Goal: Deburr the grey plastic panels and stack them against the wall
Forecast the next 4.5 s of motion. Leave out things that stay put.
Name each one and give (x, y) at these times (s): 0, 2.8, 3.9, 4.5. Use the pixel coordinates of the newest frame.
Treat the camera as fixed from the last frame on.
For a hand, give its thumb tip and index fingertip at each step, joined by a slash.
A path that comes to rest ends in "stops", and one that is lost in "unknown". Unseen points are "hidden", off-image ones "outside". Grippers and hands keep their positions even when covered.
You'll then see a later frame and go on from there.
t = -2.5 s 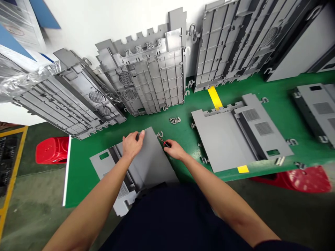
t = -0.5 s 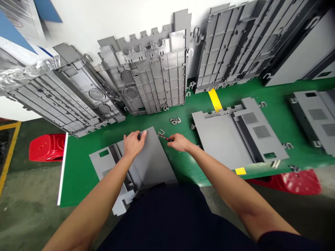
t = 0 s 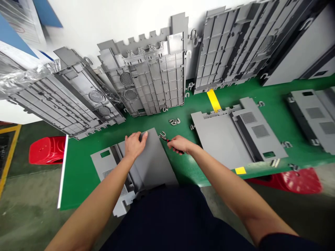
grey plastic panel with vents: (136, 169) hidden (135, 182) (143, 183)
black-handled cutting pliers: (171, 143) (180, 161) stops
white deburring knife: (276, 163) (295, 176) (88, 188) outside
right hand: (169, 148)/(171, 147) (276, 170)/(285, 173) (125, 168)/(151, 173) (156, 228)/(179, 237)

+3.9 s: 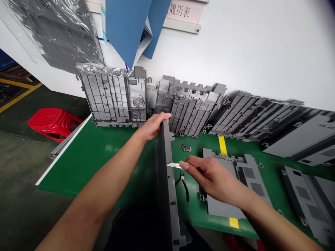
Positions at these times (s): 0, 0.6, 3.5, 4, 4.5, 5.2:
grey plastic panel with vents: (166, 183) (172, 187) (171, 189) (169, 184) stops
white deburring knife: (178, 166) (190, 221) (180, 225) (191, 153) (176, 129) (176, 137)
right hand: (184, 165)/(200, 177) (195, 223)/(212, 239) (195, 227)/(211, 242) (198, 155)/(210, 167) (179, 127)/(191, 135) (179, 135)/(192, 142)

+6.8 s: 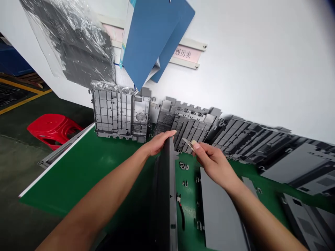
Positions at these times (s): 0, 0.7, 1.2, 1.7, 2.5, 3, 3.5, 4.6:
grey plastic panel with vents: (167, 195) (174, 167) (195, 186) (180, 179) (167, 193) (166, 196) (172, 187) (173, 190)
white deburring knife: (190, 145) hidden hidden hidden (202, 191) (193, 185) (200, 166) (184, 143)
left hand: (176, 132)/(173, 142) outside/(199, 222) outside/(196, 205) (124, 119)/(134, 124) (162, 125)/(166, 131) (177, 127)/(173, 137) (182, 128)/(177, 136) (180, 128)/(177, 135)

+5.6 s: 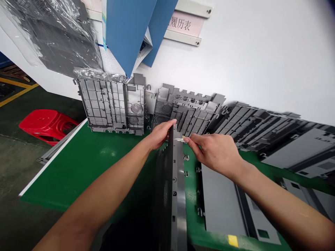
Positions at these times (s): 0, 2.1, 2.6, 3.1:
grey plastic panel with vents: (173, 188) (175, 204) stops
white deburring knife: (184, 140) hidden hidden outside
left hand: (178, 119)/(175, 127) (183, 128)/(177, 130) stops

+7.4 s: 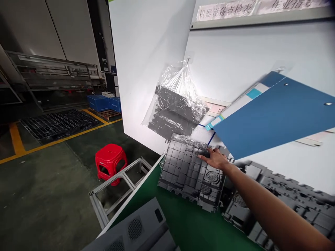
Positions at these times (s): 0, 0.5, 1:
grey ribbed plastic panel: (193, 174) (193, 177) (198, 232)
right hand: (200, 155)/(208, 150) (199, 159)/(205, 156) outside/(204, 233)

